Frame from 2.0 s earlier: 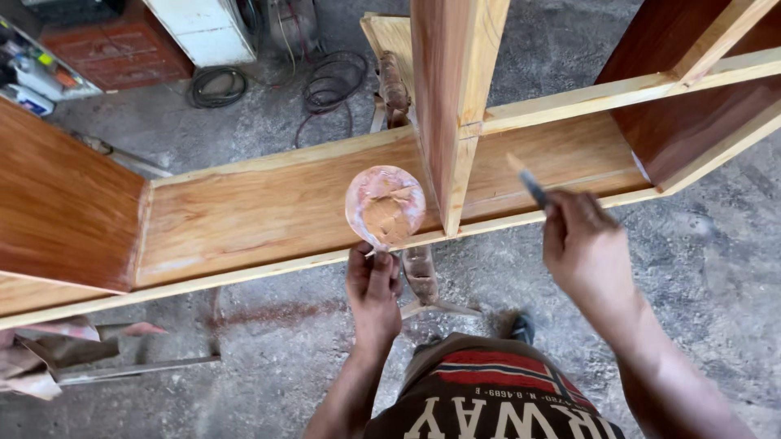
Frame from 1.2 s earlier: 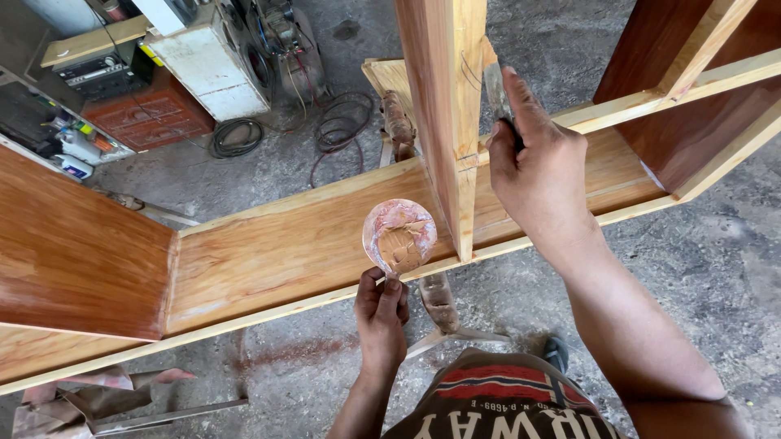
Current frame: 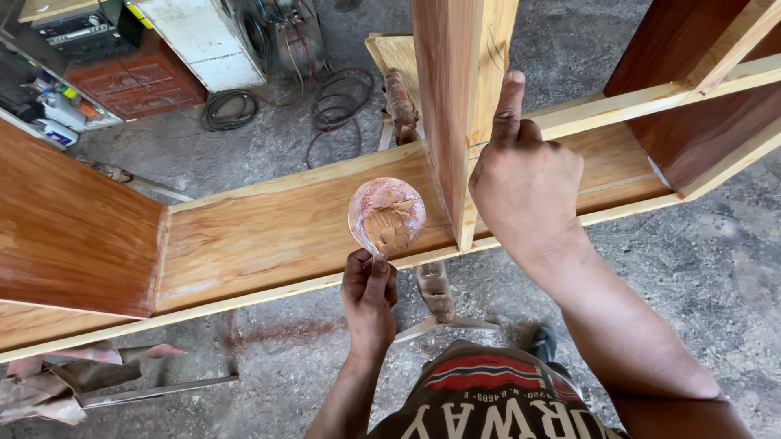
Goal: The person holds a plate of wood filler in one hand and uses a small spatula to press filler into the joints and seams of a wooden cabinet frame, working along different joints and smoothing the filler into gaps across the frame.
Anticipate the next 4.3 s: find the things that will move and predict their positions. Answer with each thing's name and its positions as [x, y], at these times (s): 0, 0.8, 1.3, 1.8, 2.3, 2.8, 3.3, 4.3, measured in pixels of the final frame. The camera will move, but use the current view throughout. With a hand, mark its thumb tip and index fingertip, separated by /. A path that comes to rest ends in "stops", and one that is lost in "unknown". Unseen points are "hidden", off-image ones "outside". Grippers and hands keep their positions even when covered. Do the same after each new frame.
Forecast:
round plastic plate of wood filler: [387, 216] [379, 206] [381, 199] [378, 197] [382, 196] [386, 201] [368, 201] [369, 202]
small black-handled spatula: [506, 104] [490, 126] [494, 105] [504, 77] [518, 73] [519, 75] [506, 75] [510, 72]
left hand: [382, 262]/[381, 256] [374, 251]/[371, 243] [375, 244]/[373, 236] [374, 244]/[372, 235] [378, 243]/[378, 234] [381, 247]/[380, 239] [367, 246]/[365, 238] [367, 244]/[367, 237]
right hand: [507, 149]/[524, 73] [494, 171]/[499, 113] [500, 124]/[506, 69] [507, 95]/[519, 31] [521, 90]/[536, 25] [521, 93]/[534, 29] [507, 125]/[524, 56] [515, 97]/[528, 30]

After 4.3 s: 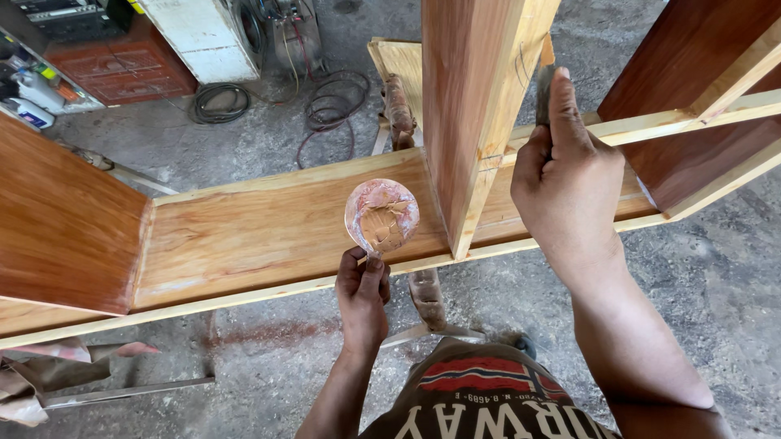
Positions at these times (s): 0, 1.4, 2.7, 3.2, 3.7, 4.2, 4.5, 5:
round plastic plate of wood filler: [381, 216] [391, 212] [499, 256] [469, 260] [440, 252] [433, 249] stops
small black-handled spatula: [544, 107] [515, 157] [622, 131] [583, 133] [574, 131] [585, 131] [572, 132] [578, 121]
left hand: [377, 259]/[377, 251] [389, 258]/[385, 250] [528, 301]/[516, 293] [493, 307]/[484, 299] [458, 298]/[451, 288] [450, 295]/[443, 286] [441, 300]/[434, 292] [447, 300]/[439, 292]
right hand: [546, 131]/[569, 70] [510, 202]/[519, 150] [619, 139]/[619, 109] [589, 143]/[581, 107] [583, 138]/[570, 109] [597, 143]/[582, 105] [593, 157]/[580, 114] [586, 138]/[574, 108]

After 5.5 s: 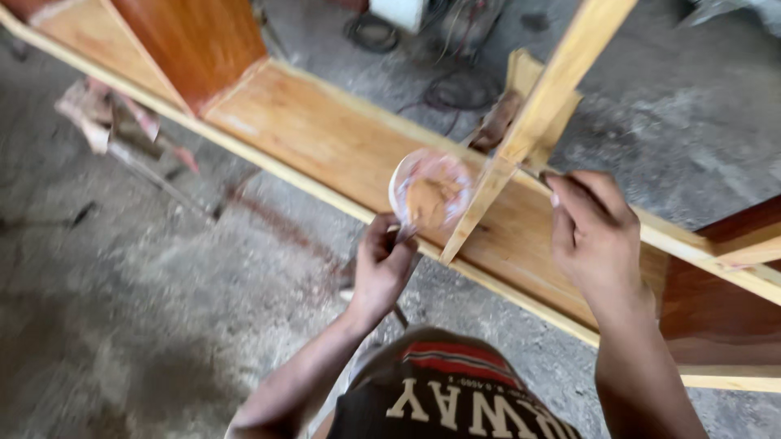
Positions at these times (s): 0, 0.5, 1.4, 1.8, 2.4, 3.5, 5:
round plastic plate of wood filler: [430, 189] [449, 189] [438, 187] [430, 184] [418, 179] stops
small black-handled spatula: [545, 180] [482, 227] [664, 107] [593, 142] [619, 131] [657, 65] [614, 116]
left hand: [411, 241]/[412, 228] [427, 241]/[430, 225] [417, 236]/[421, 223] [410, 234]/[413, 220] [400, 226]/[402, 215] [398, 223]/[399, 212] [396, 217]/[398, 211]
right hand: [561, 195]/[547, 174] [503, 240]/[483, 228] [673, 125]/[661, 99] [599, 150]/[588, 139] [628, 136]/[611, 126] [687, 96]/[659, 68] [624, 125]/[601, 104]

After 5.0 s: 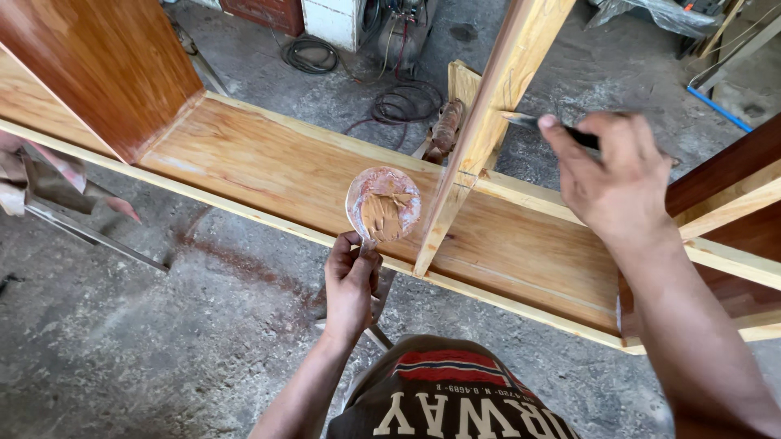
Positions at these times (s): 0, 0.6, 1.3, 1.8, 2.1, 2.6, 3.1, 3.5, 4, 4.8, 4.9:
round plastic plate of wood filler: [383, 204] [381, 205] [403, 210] [405, 207] [409, 211] [439, 203] [437, 203] [442, 220] [417, 187] [374, 206] [359, 205]
small black-handled spatula: [564, 130] [625, 41] [619, 56] [563, 80] [534, 88] [532, 91] [532, 121] [599, 141] outside [426, 222] [473, 218]
left hand: [370, 249]/[371, 242] [368, 248]/[370, 243] [386, 254]/[386, 248] [389, 255]/[388, 247] [397, 259]/[395, 250] [426, 257]/[424, 244] [428, 253]/[424, 244] [437, 274]/[433, 260] [399, 243]/[401, 227] [349, 263]/[356, 246] [341, 263]/[347, 245]
right hand: [574, 137]/[551, 121] [649, 66]/[629, 36] [615, 75]/[608, 56] [561, 98]/[569, 74] [524, 104]/[544, 74] [530, 101]/[535, 75] [534, 129]/[534, 109] [604, 146]/[607, 132] outside [445, 247]/[426, 221] [488, 240]/[481, 216]

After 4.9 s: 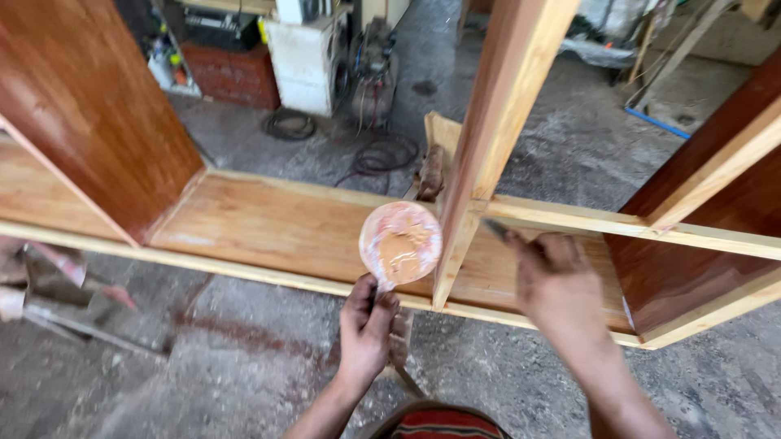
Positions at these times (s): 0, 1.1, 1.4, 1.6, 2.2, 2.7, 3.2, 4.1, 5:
round plastic plate of wood filler: [400, 241] [390, 232] [385, 226] [383, 218] [380, 224] [401, 233] [410, 237] [415, 231] [404, 228]
small black-handled spatula: [506, 234] outside outside outside [568, 19] [464, 251] [446, 258] hidden outside
left hand: [392, 296]/[395, 279] [381, 277]/[383, 269] [376, 272]/[378, 262] [377, 262]/[379, 256] [373, 268]/[374, 262] [393, 287]/[394, 270] [401, 291]/[402, 271] [402, 284]/[409, 264] [394, 276]/[398, 265]
right hand: [523, 251]/[514, 231] outside outside outside [564, 70]/[585, 3] [489, 259]/[466, 243] [464, 272]/[437, 254] outside outside

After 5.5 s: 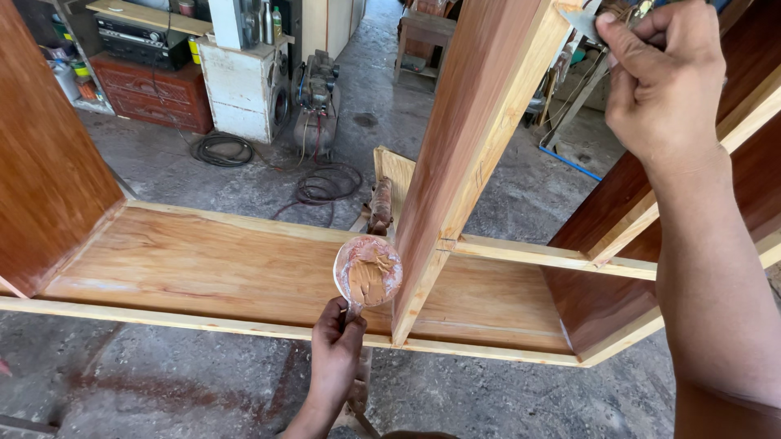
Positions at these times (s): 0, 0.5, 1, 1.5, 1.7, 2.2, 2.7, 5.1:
round plastic plate of wood filler: [367, 271] [367, 273] [369, 273] [359, 280] [361, 280] [362, 277] [365, 273] [343, 281]
small black-handled spatula: [607, 29] [576, 88] [590, 31] [560, 103] [599, 24] [566, 94] [575, 14] hidden
left hand: [360, 322]/[363, 313] [360, 325]/[362, 313] [362, 325]/[364, 310] [353, 333]/[353, 320] [355, 333]/[355, 321] [355, 327]/[356, 313] [358, 320]/[359, 307] [335, 335]/[337, 321]
right hand: [635, 59]/[606, 35] [598, 108]/[568, 84] [618, 51]/[599, 56] [602, 117]/[560, 109] [653, 48]/[618, 44] [600, 103]/[568, 86] [574, 35]/outside [614, 76]/[591, 78]

